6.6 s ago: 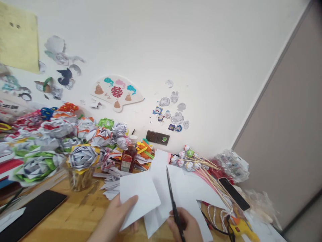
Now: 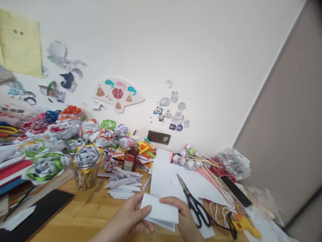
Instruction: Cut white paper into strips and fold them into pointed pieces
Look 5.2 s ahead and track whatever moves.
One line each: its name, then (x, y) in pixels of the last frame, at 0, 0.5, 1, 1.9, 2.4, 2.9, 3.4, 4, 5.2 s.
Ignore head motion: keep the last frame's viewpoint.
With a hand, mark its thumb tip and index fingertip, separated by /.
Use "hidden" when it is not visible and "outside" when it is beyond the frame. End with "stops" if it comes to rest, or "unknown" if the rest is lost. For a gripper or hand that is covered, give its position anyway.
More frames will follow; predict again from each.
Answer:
stack of white paper pieces: (160, 210) (157, 204) (157, 204) (156, 218) (154, 224) (152, 232) (154, 218) (155, 222) (159, 231)
left hand: (155, 207)/(154, 203) (154, 203)/(151, 196) (153, 206)/(151, 198) (159, 212)/(152, 218) (156, 207)/(150, 221) (156, 209)/(145, 225) (153, 200)/(146, 214) (158, 213)/(154, 231) (164, 219)/(160, 238)
right hand: (164, 209)/(159, 204) (170, 200)/(162, 193) (169, 200)/(164, 196) (158, 212)/(156, 218) (155, 210)/(162, 224) (154, 212)/(159, 226) (161, 204)/(166, 214) (162, 206)/(164, 211) (159, 210)/(159, 224)

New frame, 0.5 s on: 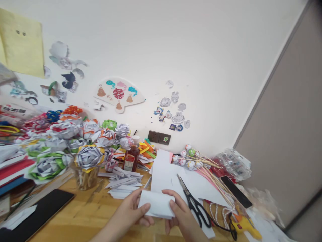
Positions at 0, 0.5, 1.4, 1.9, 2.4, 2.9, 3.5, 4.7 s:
stack of white paper pieces: (157, 204) (157, 204) (156, 218) (154, 224) (153, 232) (155, 218) (155, 222) (159, 231)
left hand: (154, 203)/(151, 196) (154, 206)/(152, 198) (159, 212)/(152, 218) (156, 207)/(150, 221) (157, 209)/(145, 225) (154, 200)/(147, 214) (158, 213)/(154, 231) (164, 219)/(161, 238)
right hand: (170, 200)/(162, 193) (169, 200)/(164, 196) (159, 212)/(156, 218) (156, 210)/(163, 225) (155, 212)/(159, 226) (162, 204)/(166, 215) (162, 207)/(164, 211) (160, 210)/(159, 224)

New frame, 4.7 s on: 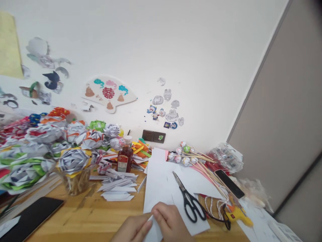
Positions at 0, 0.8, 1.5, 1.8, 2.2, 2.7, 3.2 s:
stack of white paper pieces: (153, 230) (143, 219) (145, 207) (150, 209) (151, 207) (155, 207) (144, 194)
left hand: (158, 218)/(156, 237) (147, 201)/(140, 214) (144, 207)/(149, 199) (143, 211)/(149, 206) (144, 197)/(147, 197) (146, 201)/(146, 214) (142, 191)/(136, 203)
right hand: (154, 209)/(154, 223) (147, 233)/(147, 207) (149, 214)/(147, 210) (155, 214)/(154, 215) (163, 197)/(158, 209) (166, 195)/(159, 202) (187, 200)/(185, 199)

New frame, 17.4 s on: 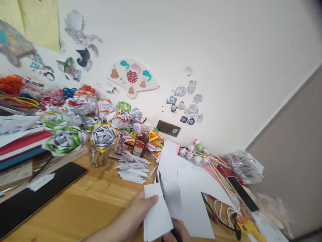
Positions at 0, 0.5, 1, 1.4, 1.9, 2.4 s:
stack of white paper pieces: (157, 214) (158, 216) (154, 200) (136, 177) (136, 183) (146, 198)
loose white paper strips: hidden hidden (172, 194) (172, 194) (158, 200) (162, 201)
left hand: (163, 195)/(163, 195) (166, 199)/(164, 199) (156, 183)/(158, 183) (139, 167)/(143, 167) (141, 167)/(146, 171) (148, 169)/(155, 186)

